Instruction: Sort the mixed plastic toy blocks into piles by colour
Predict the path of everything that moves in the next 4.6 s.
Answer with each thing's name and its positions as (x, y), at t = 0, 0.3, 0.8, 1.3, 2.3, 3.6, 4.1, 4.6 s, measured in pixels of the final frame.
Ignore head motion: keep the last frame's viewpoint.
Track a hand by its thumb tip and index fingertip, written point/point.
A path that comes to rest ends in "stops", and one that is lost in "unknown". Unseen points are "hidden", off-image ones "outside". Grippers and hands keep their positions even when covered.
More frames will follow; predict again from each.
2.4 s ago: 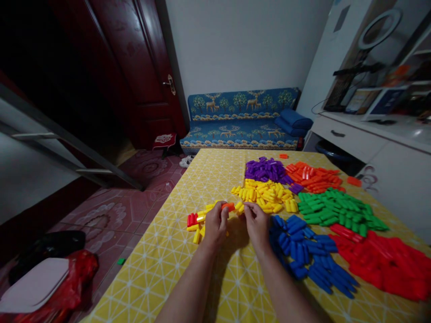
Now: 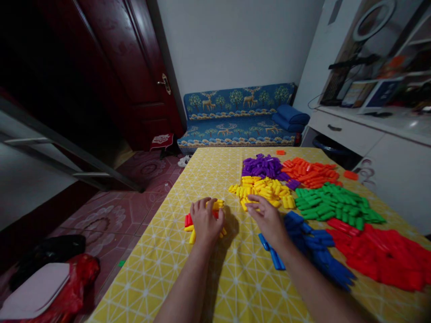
red toy block: (189, 220) (189, 220) (189, 220) (189, 220) (202, 202) (232, 212) (235, 211) (245, 234)
orange toy block: (215, 214) (213, 213) (224, 210) (235, 217) (236, 217) (315, 168) hidden hidden
left hand: (220, 209)/(218, 201) (217, 215)/(211, 202) (222, 216)/(226, 206) (230, 215)/(236, 205) (205, 201)/(203, 196) (242, 215)/(238, 205) (240, 211)/(242, 208) (245, 218)/(244, 230)
right hand: (250, 205)/(249, 196) (228, 239)/(221, 214) (229, 223)/(229, 207) (236, 220)/(237, 212) (239, 218)/(241, 213) (317, 170)/(318, 163) (241, 214)/(237, 201) (249, 225)/(246, 222)

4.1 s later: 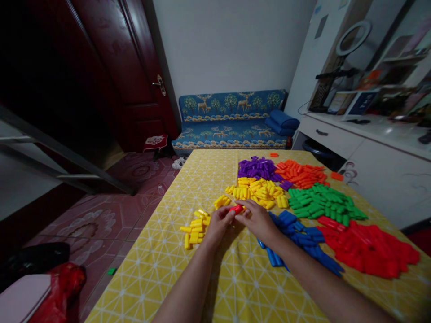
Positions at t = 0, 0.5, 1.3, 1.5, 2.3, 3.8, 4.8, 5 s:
red toy block: (237, 209) (247, 230) (337, 221) (356, 233) hidden hidden hidden hidden
yellow toy block: (222, 202) (222, 202) (222, 202) (222, 202) (225, 202) (233, 214) (226, 183) (226, 183)
left hand: (237, 211)/(238, 209) (243, 218)/(241, 230) (245, 220)/(244, 228) (245, 220)/(244, 227) (225, 211)/(227, 196) (241, 218)/(242, 215) (221, 189)/(219, 181) (199, 216)/(194, 198)
right hand: (238, 214)/(234, 202) (246, 225)/(243, 222) (339, 220)/(337, 218) (364, 232)/(363, 231) (237, 231)/(230, 219) (240, 223)/(238, 213) stops

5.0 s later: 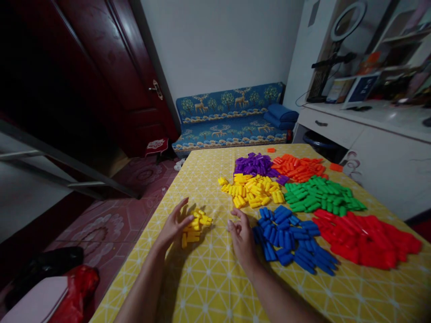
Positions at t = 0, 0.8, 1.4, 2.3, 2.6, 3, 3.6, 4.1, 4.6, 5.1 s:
handful of yellow blocks: (196, 226) (228, 214) (226, 218) (222, 214) (217, 216) (206, 211) (210, 204) (209, 206) (222, 217) (223, 216)
left hand: (194, 216)/(190, 199) (225, 219)/(229, 209) (227, 218)/(229, 213) (224, 213)/(229, 208) (224, 212)/(227, 209) (201, 200)/(207, 196) (193, 198)/(206, 191) (196, 198)/(207, 191) (224, 213)/(228, 206) (224, 211)/(227, 205)
right hand: (231, 220)/(233, 211) (232, 220)/(236, 207) (233, 222)/(235, 219) (226, 213)/(226, 207) (238, 204)/(242, 199) (212, 235)/(212, 224) (215, 229)/(215, 215) (222, 220)/(223, 215) (224, 222)/(220, 213) (224, 221)/(220, 212)

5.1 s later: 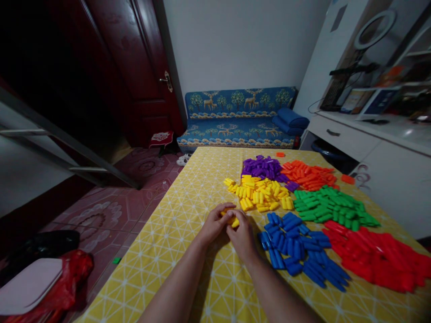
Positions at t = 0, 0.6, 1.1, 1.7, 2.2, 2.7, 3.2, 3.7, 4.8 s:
handful of yellow blocks: (230, 217) (230, 215) (232, 212) (222, 208) (234, 211) (248, 184) hidden hidden hidden
left hand: (233, 212)/(235, 206) (234, 214)/(232, 199) (232, 212)/(234, 204) (231, 213)/(227, 197) (232, 212)/(231, 200) (230, 208)/(227, 198) (230, 209)/(228, 199) (227, 206)/(227, 201) (223, 202)/(223, 198)
right hand: (231, 222)/(227, 212) (232, 221)/(230, 211) (236, 213)/(235, 205) (254, 189)/(256, 184) (234, 210)/(235, 201) (244, 187)/(245, 184) (243, 192)/(248, 175) (228, 234)/(224, 238) (219, 243)/(216, 252)

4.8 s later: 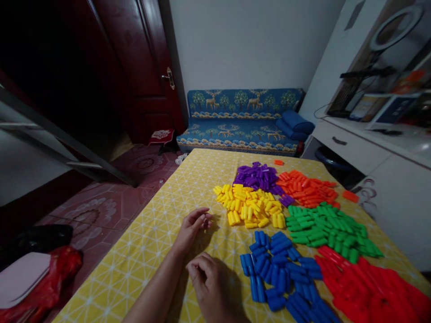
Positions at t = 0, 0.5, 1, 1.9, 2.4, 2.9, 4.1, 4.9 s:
pile of blue blocks: (284, 274) (284, 274) (284, 274) (212, 275) (201, 277) (202, 279) (193, 294) (195, 307)
pile of red blocks: (370, 292) (370, 292) (359, 296) (227, 260) (227, 261) (229, 258) (218, 277) (207, 255)
pile of green blocks: (328, 230) (328, 230) (328, 230) (328, 230) (315, 225) (301, 229) (236, 253) (223, 257)
left hand: (206, 215)/(208, 210) (206, 217)/(207, 210) (238, 292)/(237, 238) (214, 251)/(217, 222) (208, 229)/(210, 217) (212, 231)/(214, 218) (193, 221)/(194, 211) (186, 218)/(192, 211)
right hand: (194, 265)/(190, 275) (252, 274)/(246, 271) (377, 293)/(368, 269) (235, 248)/(237, 228) (341, 210)/(336, 206) (311, 222)/(308, 218) (276, 299)/(285, 263) (279, 215)/(275, 207)

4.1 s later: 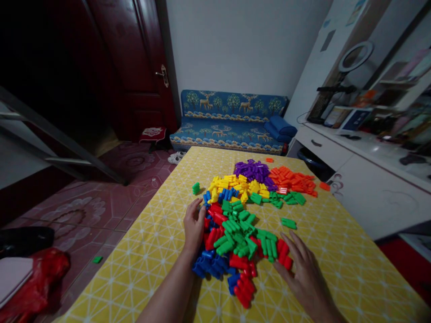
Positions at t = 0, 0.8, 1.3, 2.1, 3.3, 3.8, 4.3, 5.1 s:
pile of blue blocks: (211, 263) (212, 273) (212, 273) (212, 273) (192, 258) (188, 257) stops
pile of red blocks: (229, 249) (218, 234) (218, 234) (218, 234) (203, 223) (201, 230) stops
pile of green blocks: (241, 231) (232, 234) (232, 234) (232, 234) (227, 215) (228, 210) stops
pile of yellow blocks: (236, 188) (236, 188) (236, 188) (214, 182) stops
left hand: (204, 206)/(204, 199) (197, 204)/(200, 200) (200, 204)/(204, 200) (193, 203)/(196, 196) unknown
right hand: (275, 262)/(281, 234) (275, 199)/(271, 194) (254, 204)/(254, 195) (214, 182)/(215, 182) (209, 237)/(217, 208) (246, 189)/(249, 184) (262, 211)/(255, 207) (273, 186)/(274, 180)

